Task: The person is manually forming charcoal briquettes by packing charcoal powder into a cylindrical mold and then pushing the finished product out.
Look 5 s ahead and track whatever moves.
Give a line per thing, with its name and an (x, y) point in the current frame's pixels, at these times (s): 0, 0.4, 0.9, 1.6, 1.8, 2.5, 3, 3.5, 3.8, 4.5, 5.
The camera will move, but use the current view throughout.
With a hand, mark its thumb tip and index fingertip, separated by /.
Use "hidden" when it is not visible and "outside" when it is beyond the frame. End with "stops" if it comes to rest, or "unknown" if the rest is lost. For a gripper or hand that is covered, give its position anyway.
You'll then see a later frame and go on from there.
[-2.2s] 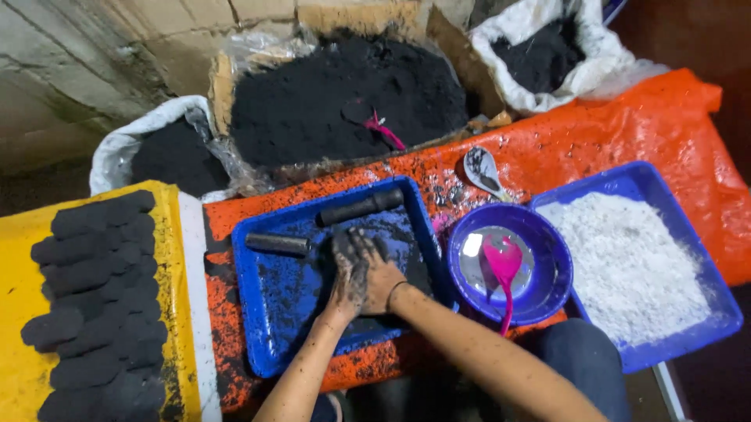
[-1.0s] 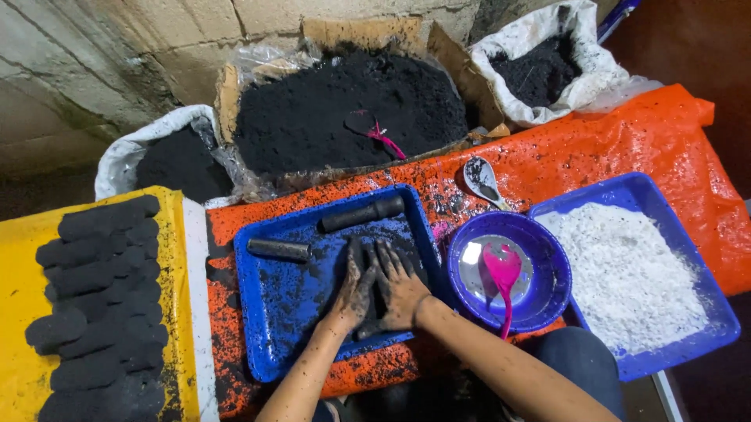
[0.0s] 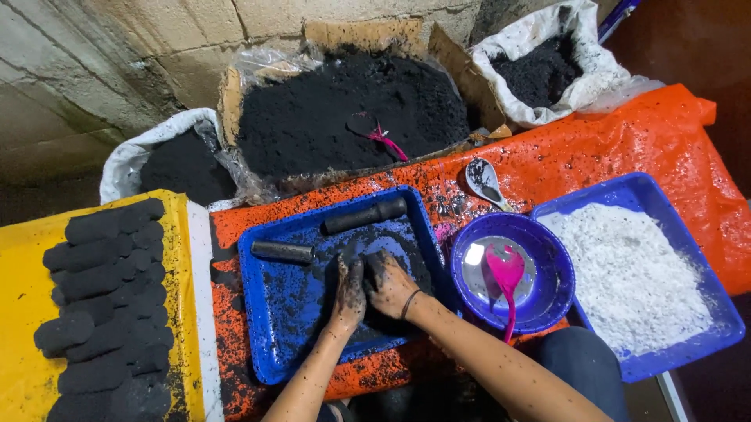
metal tube mold: (282, 251) (282, 251) (282, 251) (282, 251) (282, 251) (282, 251) (276, 249) (303, 245) (309, 244) (318, 253) (323, 268)
left hand: (362, 257)/(358, 243) (377, 268)/(378, 260) (376, 289)/(374, 272) (363, 280)/(359, 281) (355, 274)/(345, 268) (371, 291)/(370, 276) (317, 279)/(309, 251) (304, 255)/(296, 231) (314, 252)/(305, 230) (335, 259)/(325, 241) (343, 275)/(344, 249)
right hand: (355, 278)/(356, 275) (378, 280)/(383, 265) (388, 292)/(387, 268) (393, 277)/(403, 278) (395, 281)/(396, 272) (399, 281)/(394, 279) (352, 330)/(359, 256) (335, 341)/(312, 293) (323, 318)/(310, 308) (368, 245)/(368, 257) (327, 218)/(329, 248)

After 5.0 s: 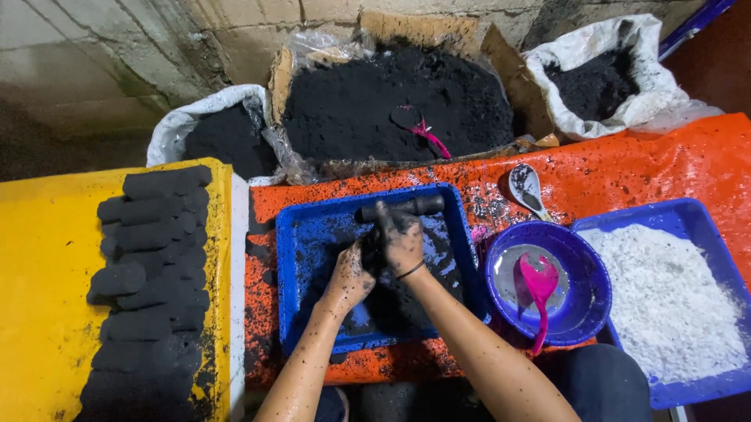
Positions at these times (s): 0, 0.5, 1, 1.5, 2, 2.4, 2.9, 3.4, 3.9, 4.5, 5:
left hand: (380, 263)/(384, 237) (384, 260)/(382, 236) (382, 258)/(381, 236) (378, 262)/(376, 233) (383, 256)/(387, 238) (372, 255)/(373, 245) (377, 258)/(370, 260) (374, 259)/(376, 239) (374, 269)/(375, 235) (379, 258)/(384, 240) (377, 266)/(386, 235)
right hand: (374, 204)/(372, 234) (413, 253)/(403, 234) (384, 312)/(390, 261) (354, 340)/(355, 326) (411, 314)/(389, 290) (425, 314)/(416, 303) (437, 314)/(434, 308) (437, 294)/(443, 289) (401, 249)/(402, 238) (411, 292)/(416, 273) (412, 312)/(406, 297)

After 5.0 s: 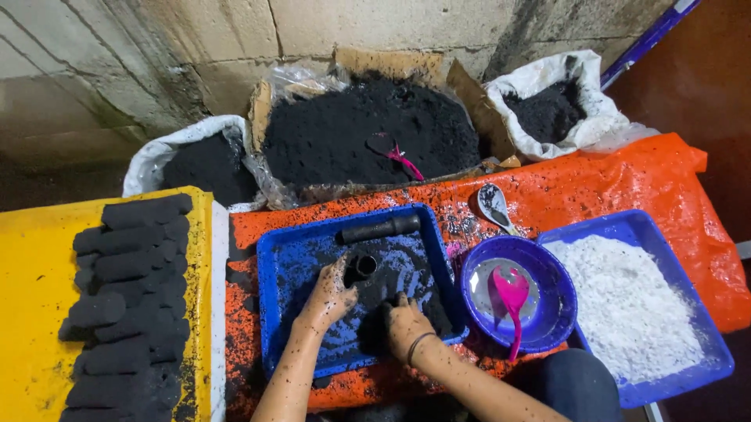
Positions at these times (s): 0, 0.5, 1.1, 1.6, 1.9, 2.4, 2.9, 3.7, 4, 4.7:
left hand: (357, 284)/(364, 255) (357, 286)/(359, 253) (357, 284)/(363, 257) (359, 283)/(358, 266) (361, 284)/(367, 259) (356, 284)/(358, 268) (360, 286)/(369, 258) (353, 295)/(358, 261) (356, 284)/(359, 262) (368, 279)/(371, 265)
right hand: (393, 329)/(387, 315) (405, 324)/(401, 311) (395, 349)/(392, 330) (389, 278)/(392, 276) (378, 271)/(380, 262) (383, 291)/(389, 274) (383, 335)/(382, 342) (365, 267)/(372, 259) (366, 284)/(370, 260) (388, 352)/(390, 351)

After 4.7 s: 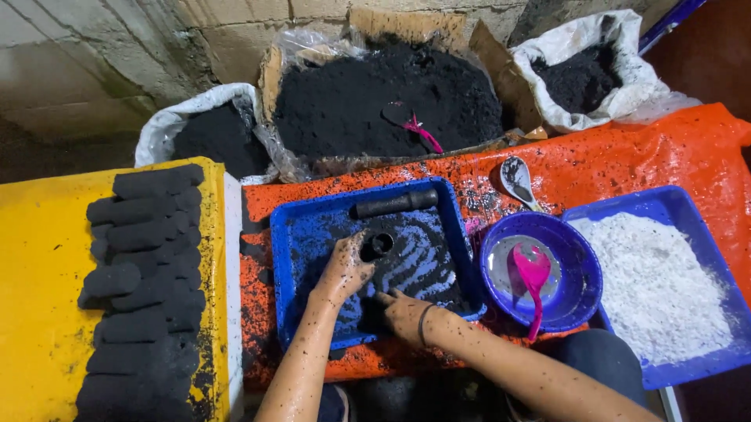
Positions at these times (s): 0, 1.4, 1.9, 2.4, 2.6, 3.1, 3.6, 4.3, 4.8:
metal tube mold: (378, 246) (375, 245) (378, 247) (372, 247) (372, 245) (370, 248) (371, 250) (367, 255) (364, 256)
black plunger rod: (395, 204) (395, 204) (396, 211) (428, 208) (406, 216) (392, 225) (390, 227) (373, 241) (374, 244)
left hand: (382, 255)/(385, 240) (379, 259)/(381, 246) (379, 257)/(381, 243) (374, 257)/(380, 245) (373, 261)/(374, 253) (376, 256)/(378, 250) (375, 259)/(378, 250) (371, 263)/(368, 267) (382, 270)/(375, 250)
right hand: (401, 328)/(403, 327) (391, 252)/(392, 227) (425, 219)/(418, 203) (418, 197)/(433, 180) (389, 220)/(400, 193) (376, 237)/(379, 201) (376, 242)/(374, 212) (366, 260)/(386, 240) (349, 232)/(343, 200)

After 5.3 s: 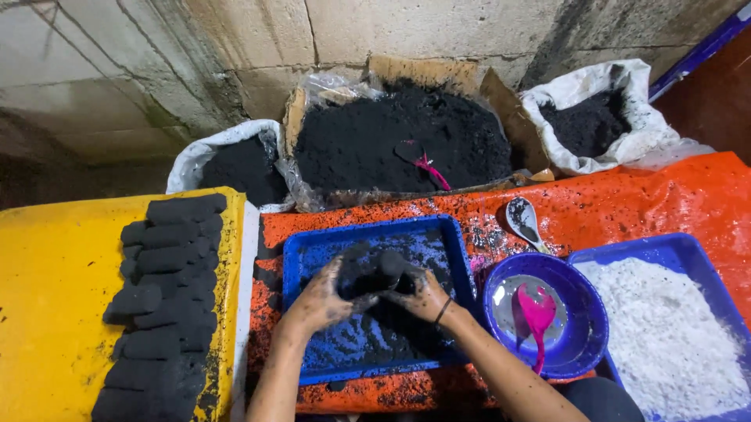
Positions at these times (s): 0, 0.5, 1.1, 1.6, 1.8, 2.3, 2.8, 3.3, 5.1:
metal tube mold: (366, 279) (390, 265) (377, 272) (381, 276) (379, 273) (392, 283) (391, 278) (396, 286) (432, 283)
black plunger rod: (388, 267) (397, 287) (395, 294) (400, 297) (401, 292) (407, 304) (406, 303) hidden (389, 336)
left hand: (377, 297)/(370, 260) (410, 245)/(402, 262) (390, 253)/(383, 275) (398, 264)/(390, 273) (401, 274)/(395, 273) (425, 283)/(417, 285) (425, 273)/(416, 281) (402, 264)/(406, 291) (406, 342)/(398, 337)
right hand: (378, 296)/(383, 276) (382, 294)/(392, 278) (386, 289)/(378, 270) (391, 292)/(383, 271) (386, 291)/(386, 279) (396, 299)/(401, 303) (396, 298)/(403, 304) (392, 297)/(395, 305) (429, 253)/(436, 268)

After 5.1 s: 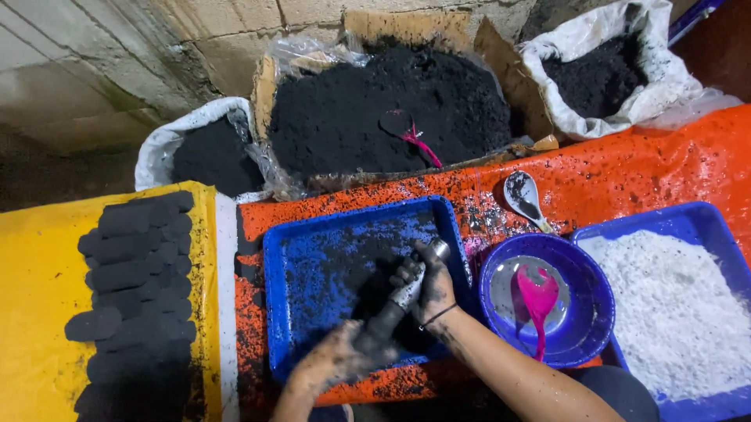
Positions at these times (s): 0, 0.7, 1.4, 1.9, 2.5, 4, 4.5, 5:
metal tube mold: (418, 277) (409, 288) (409, 288) (407, 292) (391, 301) (391, 282) (390, 269) (401, 251)
black plunger rod: (377, 331) (374, 333) (378, 335) (377, 336) (369, 336) (327, 325) (320, 325) (326, 317)
left hand: (391, 346)/(385, 333) (389, 349)/(380, 354) (395, 359)/(382, 349) (383, 356)/(374, 364) (385, 351)/(385, 357) (334, 359)/(310, 332) (314, 364)/(297, 337) (317, 380)/(287, 341)
right hand: (414, 244)/(422, 260) (400, 260)/(407, 273) (400, 265)/(409, 276) (399, 267)/(405, 279) (391, 268)/(392, 280) (391, 273)/(393, 266) (404, 254)/(407, 243) (404, 227)/(405, 223)

